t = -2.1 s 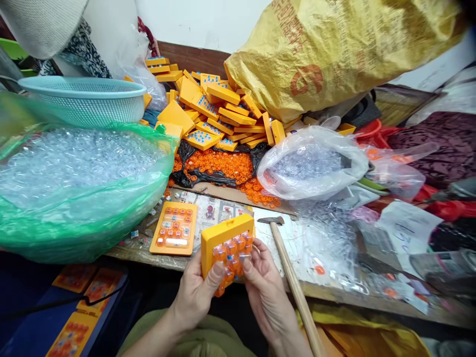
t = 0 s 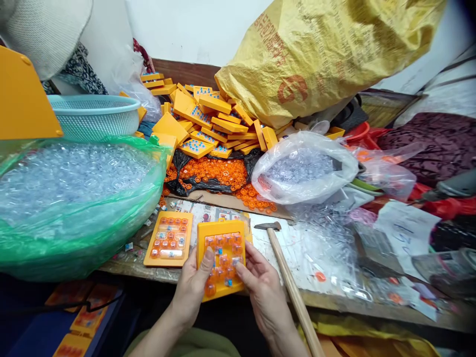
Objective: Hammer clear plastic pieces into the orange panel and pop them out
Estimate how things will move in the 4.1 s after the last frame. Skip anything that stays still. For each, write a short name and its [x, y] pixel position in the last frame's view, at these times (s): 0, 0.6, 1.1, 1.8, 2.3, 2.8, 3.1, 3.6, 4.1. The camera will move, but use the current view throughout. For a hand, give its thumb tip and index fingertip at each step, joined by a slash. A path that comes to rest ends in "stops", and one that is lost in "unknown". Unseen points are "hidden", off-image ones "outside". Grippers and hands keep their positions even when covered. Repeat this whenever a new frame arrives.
orange panel with capped buttons: [222, 258] [201, 235] [214, 245] [220, 258] [223, 260] [225, 262] [221, 252] [218, 252] [216, 255]
left hand: [213, 246]/[214, 232] [193, 216]/[204, 214] [205, 225]/[210, 222] [204, 237]/[219, 236] [212, 241]/[218, 232] [215, 237]/[216, 228] [210, 227]/[216, 225] [205, 228]/[208, 225] [208, 237]/[208, 231]
right hand: [235, 259]/[239, 238] [208, 245]/[201, 227] [263, 248]/[254, 227] [320, 211]/[316, 208] [228, 248]/[223, 242] [228, 244]/[245, 236] [266, 176]/[269, 171] [276, 174]/[275, 169] [296, 219]/[288, 215]

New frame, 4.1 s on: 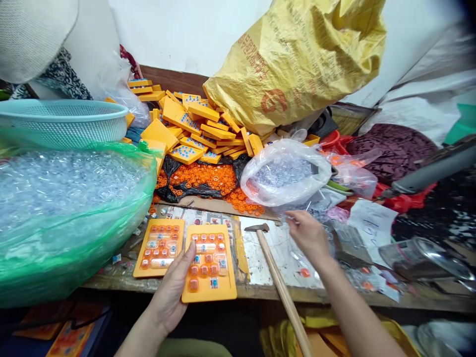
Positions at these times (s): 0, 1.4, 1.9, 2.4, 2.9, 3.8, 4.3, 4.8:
orange panel with capped buttons: [209, 262] [212, 256] [209, 257] [209, 258] [208, 262] [198, 253] [193, 259] [195, 278]
left hand: [200, 244]/[200, 238] [224, 278]/[207, 243] [219, 277]/[204, 240] [215, 279]/[208, 240] [195, 244]/[205, 241] [185, 240]/[186, 234] [180, 246]/[181, 240] [180, 251]/[187, 242]
right hand: [282, 221]/[275, 217] [226, 272]/[238, 270] [218, 273]/[215, 244] [232, 310]/[221, 271] [219, 282]/[209, 247] [249, 241]/[241, 234] [243, 226]/[231, 222] unknown

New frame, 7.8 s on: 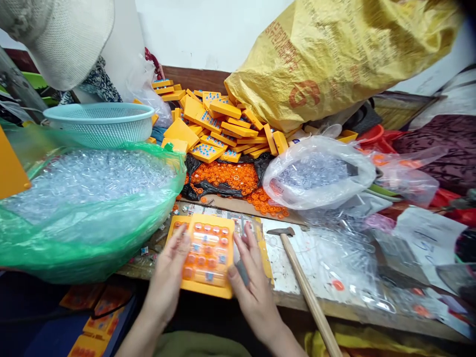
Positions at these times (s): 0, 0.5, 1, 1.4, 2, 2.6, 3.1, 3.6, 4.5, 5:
orange panel with capped buttons: [208, 255] [182, 239] stops
orange panel with blue switches: [207, 152] [207, 152] [207, 152] [231, 152] [246, 252] [246, 251] [247, 244] [253, 253] stops
wooden-handled hammer: [303, 283] [303, 283] [303, 283] [303, 283] [303, 283] [303, 283] [303, 283] [303, 283] [305, 257] [275, 260]
left hand: [191, 234]/[190, 226] [166, 236]/[169, 226] [133, 191]/[158, 196] [202, 164]/[215, 157] [249, 269]/[231, 225] [256, 274]/[233, 231] [235, 279]/[248, 221] [245, 247]/[270, 256] [239, 225]/[247, 212] [234, 236]/[234, 207]
right hand: [223, 268]/[225, 236] [180, 267]/[200, 233] [216, 158]/[216, 159] [229, 157]/[229, 155] [253, 210]/[245, 204] [285, 260]/[278, 246] [274, 243]/[260, 232] [264, 268]/[261, 241] [300, 264]/[299, 244] [276, 272]/[271, 246]

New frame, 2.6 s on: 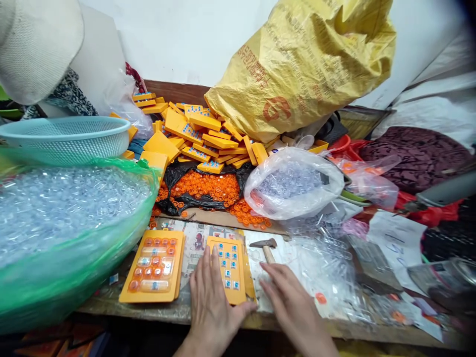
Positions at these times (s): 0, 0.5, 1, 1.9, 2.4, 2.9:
wooden-handled hammer: [271, 261] [271, 261] [271, 261] [285, 271] [254, 279] [281, 272]
left hand: [238, 294]/[211, 249] [214, 303]/[229, 235] [225, 265]/[250, 273] [219, 241]/[226, 227] [214, 253]/[213, 223] [189, 287]/[168, 256]
right hand: [264, 277]/[258, 261] [255, 258]/[241, 247] [245, 288]/[241, 256] [281, 279]/[280, 257] [256, 291]/[251, 262] [274, 271]/[277, 257]

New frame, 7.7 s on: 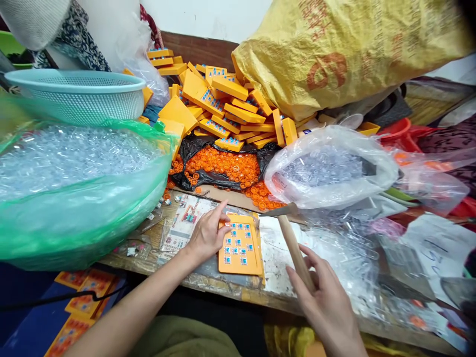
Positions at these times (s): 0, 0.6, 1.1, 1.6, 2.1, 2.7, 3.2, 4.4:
wooden-handled hammer: [297, 256] [276, 250] [255, 247] [253, 248] [252, 247] [259, 257] [266, 259] [275, 259]
left hand: [226, 226]/[226, 201] [217, 212]/[210, 192] [200, 208]/[206, 210] [190, 208]/[198, 205] [193, 211]/[200, 205] [224, 228]/[225, 198] [221, 221]/[219, 197] [233, 229]/[236, 210]
right hand: [286, 265]/[289, 245] [264, 256]/[270, 234] [244, 253]/[254, 231] [243, 255]/[250, 234] [242, 256]/[249, 233] [258, 270]/[255, 243] [263, 270]/[262, 246] [268, 273]/[268, 247]

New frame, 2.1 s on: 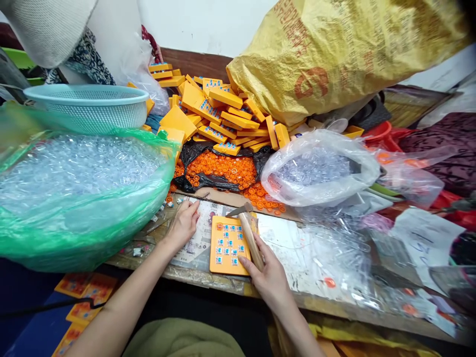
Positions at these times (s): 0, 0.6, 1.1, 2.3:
wooden-handled hammer: [253, 246] [259, 254] [266, 256] [275, 255]
left hand: [196, 212]/[202, 207] [226, 227]/[226, 199] [223, 221]/[220, 198] [234, 227]/[237, 210]
right hand: [244, 253]/[249, 232] [259, 264]/[255, 239] [264, 264]/[262, 243] [269, 267]/[268, 243]

